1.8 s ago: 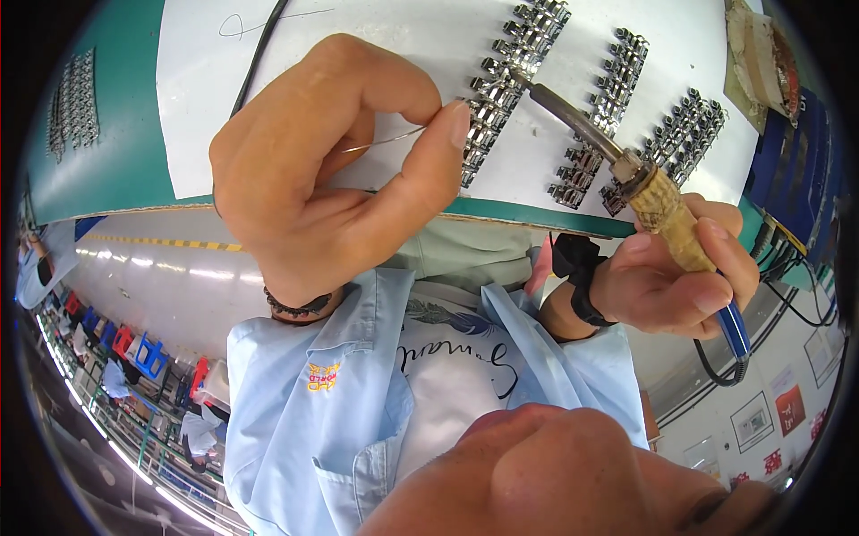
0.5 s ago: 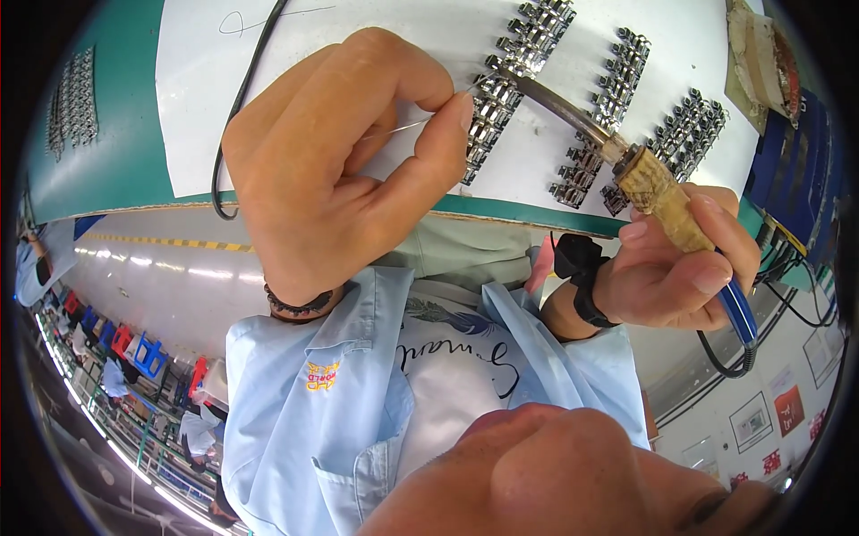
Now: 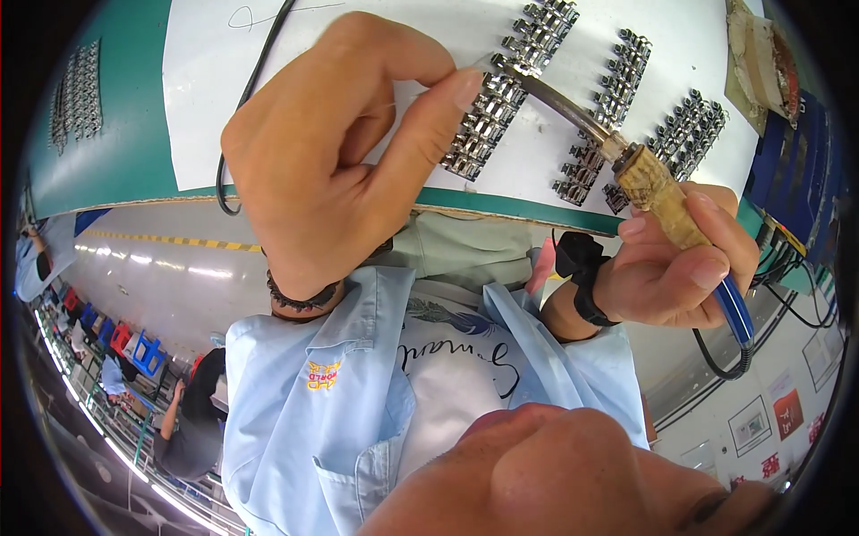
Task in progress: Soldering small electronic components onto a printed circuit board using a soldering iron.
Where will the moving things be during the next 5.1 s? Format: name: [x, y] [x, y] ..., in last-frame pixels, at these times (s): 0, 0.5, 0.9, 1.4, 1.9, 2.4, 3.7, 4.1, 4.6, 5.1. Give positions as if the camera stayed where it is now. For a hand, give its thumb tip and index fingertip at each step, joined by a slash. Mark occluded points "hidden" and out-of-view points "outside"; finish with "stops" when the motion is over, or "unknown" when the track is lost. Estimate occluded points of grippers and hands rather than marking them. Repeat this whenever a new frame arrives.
soldering iron with blue handle: [651, 186] [659, 158] [676, 144] [709, 201] [726, 194] [735, 181] [649, 184] [656, 193] [657, 174] [648, 161]
thin solder wire: [443, 80] [412, 100] [416, 50] [329, 68] [387, 66] [405, 72] [428, 109] [416, 121] [420, 122] [412, 118]
circuit board strip with metal components: [510, 80] [477, 59] [509, 21] [553, 65] [546, 47] [546, 40] stops
left hand: [460, 79]/[438, 79] [443, 112]/[395, 107] [469, 81]/[415, 55] [327, 68]/[323, 82] [411, 52]/[392, 53] [436, 63]/[413, 70] [437, 93]/[421, 106] [434, 102]/[411, 119] [430, 104]/[411, 120] [424, 101]/[404, 117]
right hand: [720, 287]/[707, 185] [733, 260]/[714, 166] [743, 230]/[721, 150] [752, 301]/[745, 216] [758, 306]/[756, 207] [743, 291]/[769, 211] [683, 283]/[705, 197] [696, 293]/[710, 201] [702, 255]/[712, 172] [705, 233]/[701, 165]

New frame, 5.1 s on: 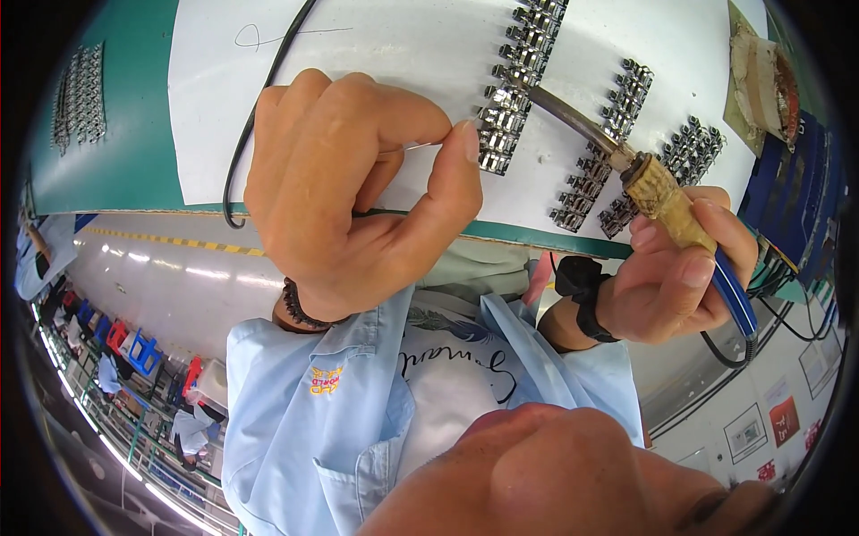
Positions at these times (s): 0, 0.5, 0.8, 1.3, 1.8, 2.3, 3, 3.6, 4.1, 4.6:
soldering iron with blue handle: [655, 192] [664, 192] [660, 189] [659, 184] [676, 195] [671, 192] [665, 190] [698, 218] [689, 200] [677, 194]
thin solder wire: [432, 143] [439, 147] [433, 148] [437, 146] [449, 146] [457, 138] [473, 155] [489, 173] [484, 148] [474, 144]
left hand: [444, 126]/[426, 143] [453, 127]/[436, 144] [445, 129]/[427, 147] [448, 128]/[430, 145] [460, 125]/[442, 143] [474, 121]/[457, 132] unknown
right hand: [705, 264]/[705, 195] [716, 258]/[715, 192] [709, 258]/[706, 179] [713, 250]/[703, 179] [724, 268]/[724, 193] [721, 264]/[717, 187] [718, 261]/[712, 183] [748, 291]/[743, 215] [739, 274]/[734, 201] [727, 268]/[725, 190]

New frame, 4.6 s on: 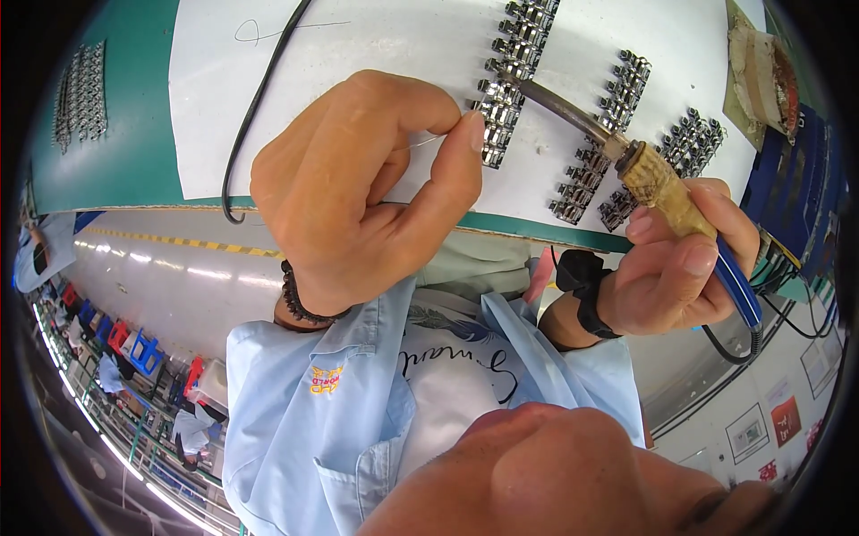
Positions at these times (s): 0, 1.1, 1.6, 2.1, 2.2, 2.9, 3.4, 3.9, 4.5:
soldering iron with blue handle: [651, 180] [651, 197] [643, 187] [652, 195] [652, 195] [643, 182] [675, 161] [710, 140] [708, 140]
thin solder wire: [436, 137] [444, 150] [440, 144] [449, 152] [452, 152] [443, 128] [385, 85] [519, 198] [435, 85]
left hand: [468, 118]/[447, 123] [468, 130]/[448, 137] [465, 125]/[445, 132] [469, 129]/[450, 138] [473, 130]/[454, 139] [459, 106]/[446, 112] [402, 94]/[380, 90] [480, 186]/[481, 188] [409, 103]/[404, 90]
right hand: [706, 255]/[704, 175] [704, 262]/[705, 198] [694, 254]/[699, 191] [707, 262]/[703, 195] [707, 262]/[703, 196] [697, 236]/[695, 180] [725, 235]/[725, 168] [732, 214]/[745, 165] [731, 218]/[745, 169]

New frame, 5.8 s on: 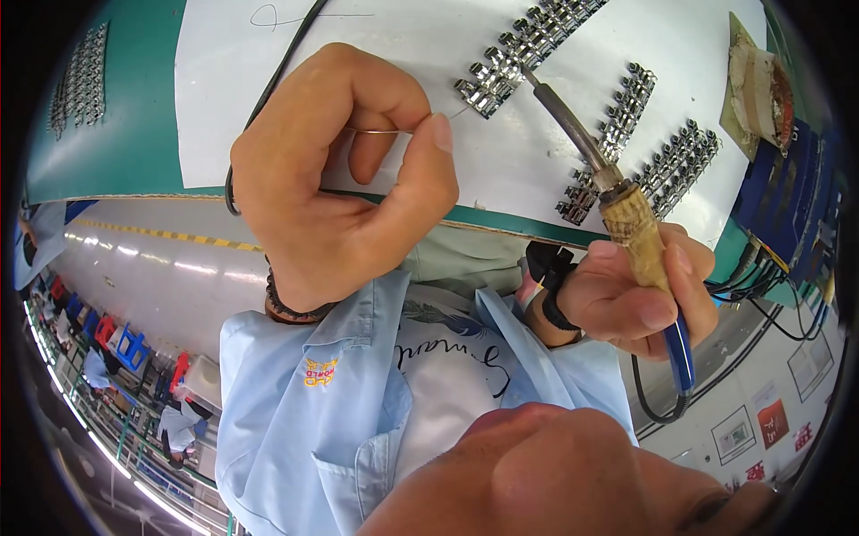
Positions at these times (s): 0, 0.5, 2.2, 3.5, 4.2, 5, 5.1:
soldering iron with blue handle: [631, 224] [616, 200] [636, 212] [633, 218] [631, 202] [633, 219] [631, 217]
thin solder wire: [408, 131] [403, 121] hidden [413, 128] stops
right hand: [633, 318]/[680, 248] [636, 301]/[668, 228] [670, 303]/[683, 229] [661, 316]/[683, 236] [666, 295]/[683, 216] [667, 322]/[687, 238] [663, 312]/[685, 233]

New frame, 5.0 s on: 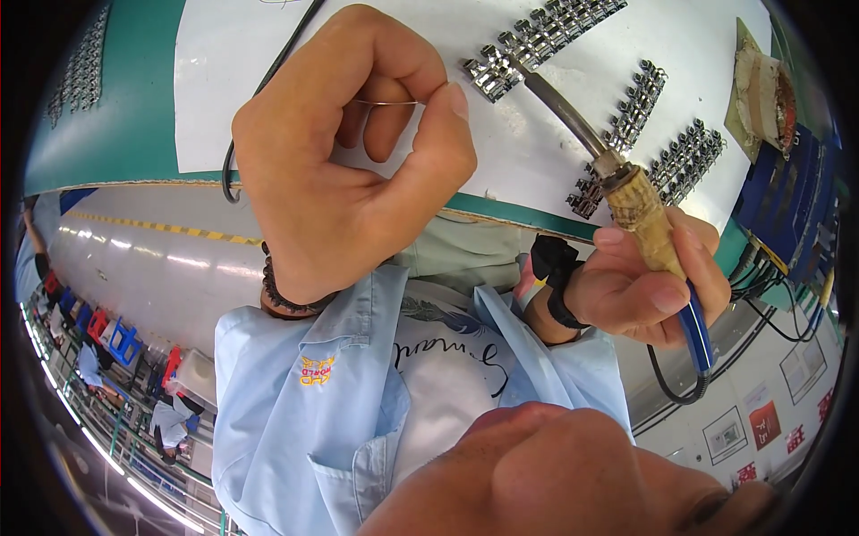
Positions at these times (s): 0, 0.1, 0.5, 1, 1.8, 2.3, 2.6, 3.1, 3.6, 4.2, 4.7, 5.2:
soldering iron with blue handle: [635, 204] [633, 201] [624, 194] [624, 194] [638, 206] [625, 196] [618, 191] [617, 185] [641, 200] [622, 218] stops
thin solder wire: [417, 102] [418, 102] [425, 99] [424, 98] [409, 89] [426, 91] [426, 91] [433, 82] [414, 77] [439, 104] [440, 104] [442, 110]
left hand: [459, 98]/[435, 99] [459, 97]/[435, 98] [458, 97]/[440, 96] [459, 95]/[442, 94] [464, 76]/[430, 78] [471, 87]/[443, 89] [462, 87]/[442, 93] [469, 83]/[450, 87] [478, 74]/[462, 68] [445, 95]/[438, 102] [447, 94]/[438, 97] [447, 99]/[440, 106]
right hand: [672, 308]/[690, 224] [668, 298]/[687, 219] [626, 301]/[682, 212] [653, 296]/[678, 215] [656, 305]/[689, 228] [654, 300]/[680, 214] [629, 303]/[673, 211] [637, 293]/[674, 201] [677, 306]/[696, 220] [654, 318]/[679, 235] unknown

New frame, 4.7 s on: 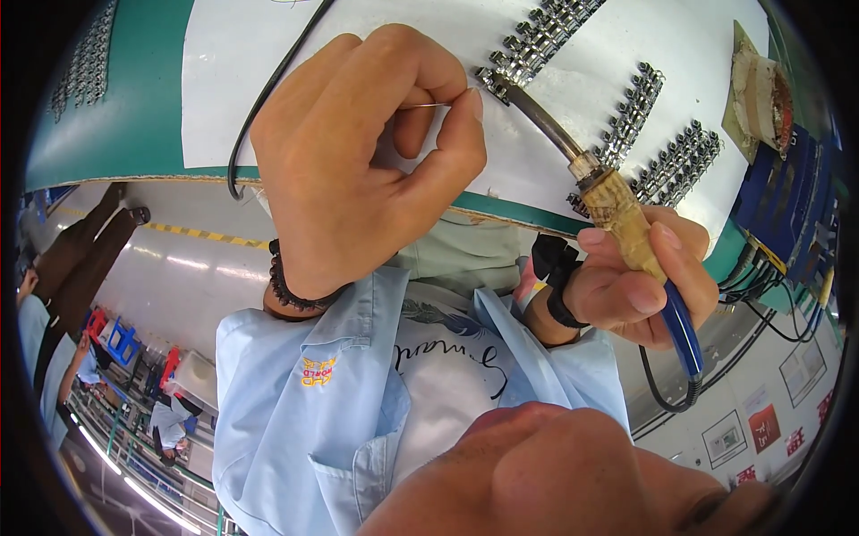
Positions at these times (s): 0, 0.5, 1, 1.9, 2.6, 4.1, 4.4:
soldering iron with blue handle: [623, 217] [626, 217] [614, 209] [603, 198] [629, 223] [670, 219] [677, 218]
thin solder wire: [443, 105] [445, 110] [444, 104] [431, 91] [454, 112] [445, 94] [442, 98]
circuit board strip with metal components: [544, 36] [544, 36] [544, 36] [548, 38] [546, 38] [561, 68] [561, 67]
left hand: [450, 95]/[441, 96] [450, 100]/[443, 106] [450, 97]/[448, 100] [460, 86]/[440, 86] [458, 116]/[444, 98] [461, 110]/[461, 73] [458, 114]/[460, 71]

